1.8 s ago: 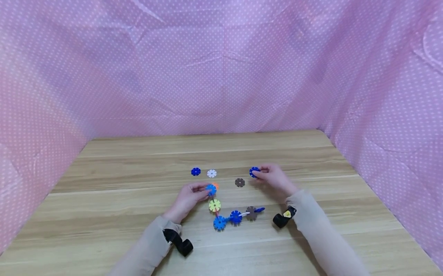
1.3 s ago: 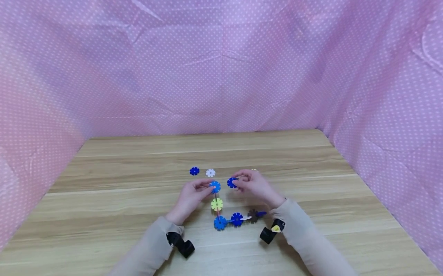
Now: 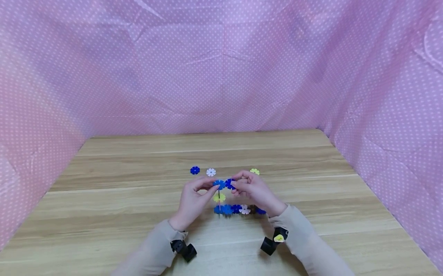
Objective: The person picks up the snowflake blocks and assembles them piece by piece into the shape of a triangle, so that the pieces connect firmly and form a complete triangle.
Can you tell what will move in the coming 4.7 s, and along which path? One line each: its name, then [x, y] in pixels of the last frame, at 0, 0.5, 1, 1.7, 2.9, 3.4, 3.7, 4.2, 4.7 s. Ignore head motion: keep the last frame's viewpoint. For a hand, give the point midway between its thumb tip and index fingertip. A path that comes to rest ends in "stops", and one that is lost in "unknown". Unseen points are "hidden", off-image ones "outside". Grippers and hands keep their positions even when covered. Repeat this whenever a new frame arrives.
left hand: [217, 185] [219, 187] [222, 191] [221, 192] [223, 195] stops
right hand: [230, 183] [231, 185] [231, 189] [230, 189] [254, 166] [251, 171] stops

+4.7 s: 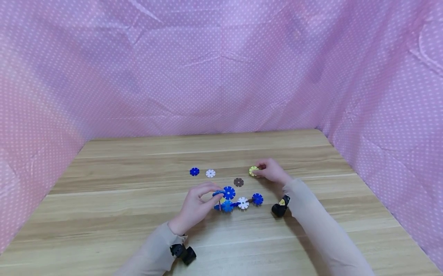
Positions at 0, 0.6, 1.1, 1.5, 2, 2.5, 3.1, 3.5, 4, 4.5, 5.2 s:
multicolored snowflake block assembly: [229, 205] [229, 204] [229, 205] [229, 205] [229, 204] [228, 210] [230, 208] [231, 210] [229, 212] [226, 214] [223, 215]
dark blue snowflake block: [229, 192] [228, 192] [229, 192] [228, 191] [228, 192] [226, 191] [226, 189] [226, 190] [226, 191] [222, 192] [219, 194]
yellow snowflake block: [253, 171] [247, 175] [243, 186] [240, 190] [238, 191] [235, 189] [235, 187] [234, 188] [234, 188] [231, 191] [229, 194]
right hand: [252, 174] [246, 177] [242, 188] [240, 193] [237, 195] [236, 191] [235, 190] [233, 190] [234, 191] [231, 192] [245, 171]

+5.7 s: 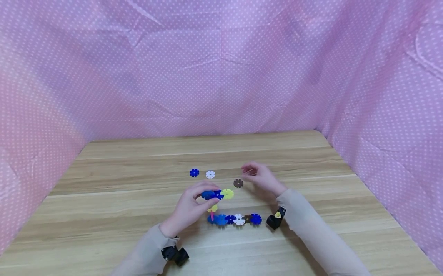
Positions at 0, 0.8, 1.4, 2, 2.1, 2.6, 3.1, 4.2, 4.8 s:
right hand: [240, 175] [234, 184] [236, 188] [236, 185] [235, 184] [236, 186] [233, 186] [231, 189] [231, 189]

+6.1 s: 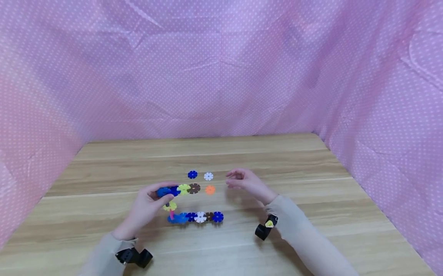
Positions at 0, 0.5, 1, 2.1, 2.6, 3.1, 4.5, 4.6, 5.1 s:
multicolored snowflake block assembly: [182, 215] [170, 218] [168, 220] [176, 219] [182, 219] [190, 217] [200, 221] stops
dark blue snowflake block: [174, 191] [163, 192] [159, 194] [168, 194] [174, 193] [184, 192] [193, 193] stops
yellow snowflake block: [183, 189] [173, 190] [169, 191] [177, 192] [183, 190] [193, 190] [203, 191] stops
brown snowflake block: [195, 189] [183, 189] [180, 191] [187, 190] [194, 189] [202, 190] [212, 190] stops
orange snowflake block: [210, 189] [210, 189] [209, 189] [213, 194] [215, 195] [215, 191] [222, 189] stops
left hand: [173, 191] [162, 192] [157, 193] [165, 195] [173, 193] [183, 192] [197, 193] [199, 194] [202, 195]
right hand: [224, 181] [208, 187] [203, 192] [207, 198] [212, 197] [212, 193] [218, 189] stops

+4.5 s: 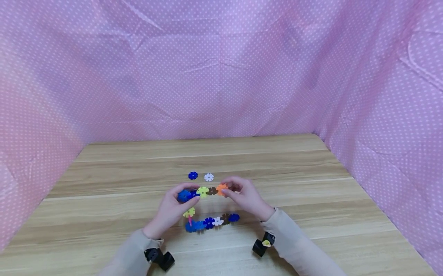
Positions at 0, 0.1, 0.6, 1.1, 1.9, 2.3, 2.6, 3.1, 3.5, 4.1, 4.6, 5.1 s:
multicolored snowflake block assembly: [200, 222] [200, 222] [200, 224] [200, 225] [198, 227] [198, 227] [198, 228] [193, 229] [178, 226] [157, 224] [158, 225] [161, 226]
dark blue snowflake block: [193, 194] [194, 196] [195, 196] [195, 197] [195, 198] [194, 199] [194, 199] [188, 199] [170, 195] hidden hidden hidden
yellow snowflake block: [203, 192] [203, 193] [204, 194] [203, 195] [203, 196] [202, 196] [203, 196] [198, 197] [179, 194] [156, 191] [156, 192] [160, 193]
brown snowflake block: [213, 191] [213, 192] [214, 193] [213, 195] [213, 196] [212, 197] [212, 197] [207, 197] [189, 192] [165, 189] [165, 190] [170, 191]
orange snowflake block: [222, 189] [222, 189] [224, 192] [222, 194] [220, 195] [220, 195] [220, 195] [216, 196] [198, 190] [174, 186] [174, 186] [178, 188]
white snowflake block: [209, 177] [209, 177] [209, 177] [209, 177] [209, 177] [209, 177] [209, 177] [209, 177] [209, 177] [208, 179] [212, 181] [217, 183]
dark blue snowflake block: [193, 176] [193, 176] [193, 176] [193, 176] [193, 176] [193, 176] [193, 176] [193, 176] [193, 176] [193, 176] [196, 176] [207, 181]
left hand: [197, 194] [199, 194] [202, 196] [202, 196] [204, 198] [204, 198] [204, 199] [197, 196] [177, 193] [151, 190] [151, 191] [155, 192]
right hand: [218, 190] [218, 190] [219, 192] [218, 195] [216, 196] [216, 195] [216, 195] [214, 193] [216, 180] [198, 183] [198, 185] [210, 187]

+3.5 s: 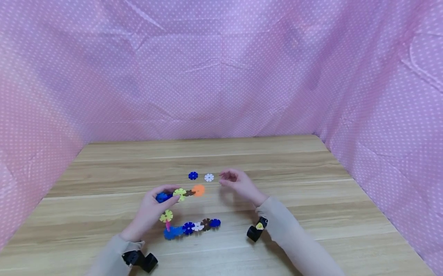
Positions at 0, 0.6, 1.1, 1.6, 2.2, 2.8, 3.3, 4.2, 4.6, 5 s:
multicolored snowflake block assembly: [178, 226] [158, 224] [158, 225] [161, 226] [173, 225] [191, 223] [196, 222] [199, 225] [200, 228] [201, 227]
dark blue snowflake block: [171, 195] hidden hidden hidden hidden hidden [187, 191] [191, 194] stops
yellow snowflake block: [180, 194] [156, 191] [156, 192] [161, 193] [173, 192] [193, 190] [196, 189] [200, 191] stops
brown snowflake block: [190, 192] [166, 189] [166, 190] [170, 191] [183, 191] [202, 189] [205, 188] [209, 190] stops
orange snowflake block: [199, 190] [175, 186] [175, 186] [179, 188] [191, 188] [211, 188] [214, 185] [217, 189] stops
white snowflake block: [209, 177] [208, 179] [213, 181] [217, 183] [231, 190] [230, 187] [227, 186] [227, 188] stops
dark blue snowflake block: [193, 176] [193, 176] [197, 177] [208, 181] [220, 186] stops
left hand: [178, 193] [151, 190] [152, 191] [156, 192] [170, 191] [190, 190] [193, 188] [200, 192] stops
right hand: [217, 180] [198, 183] [198, 185] [210, 187] [224, 194] [224, 193] [224, 189] [226, 191] stops

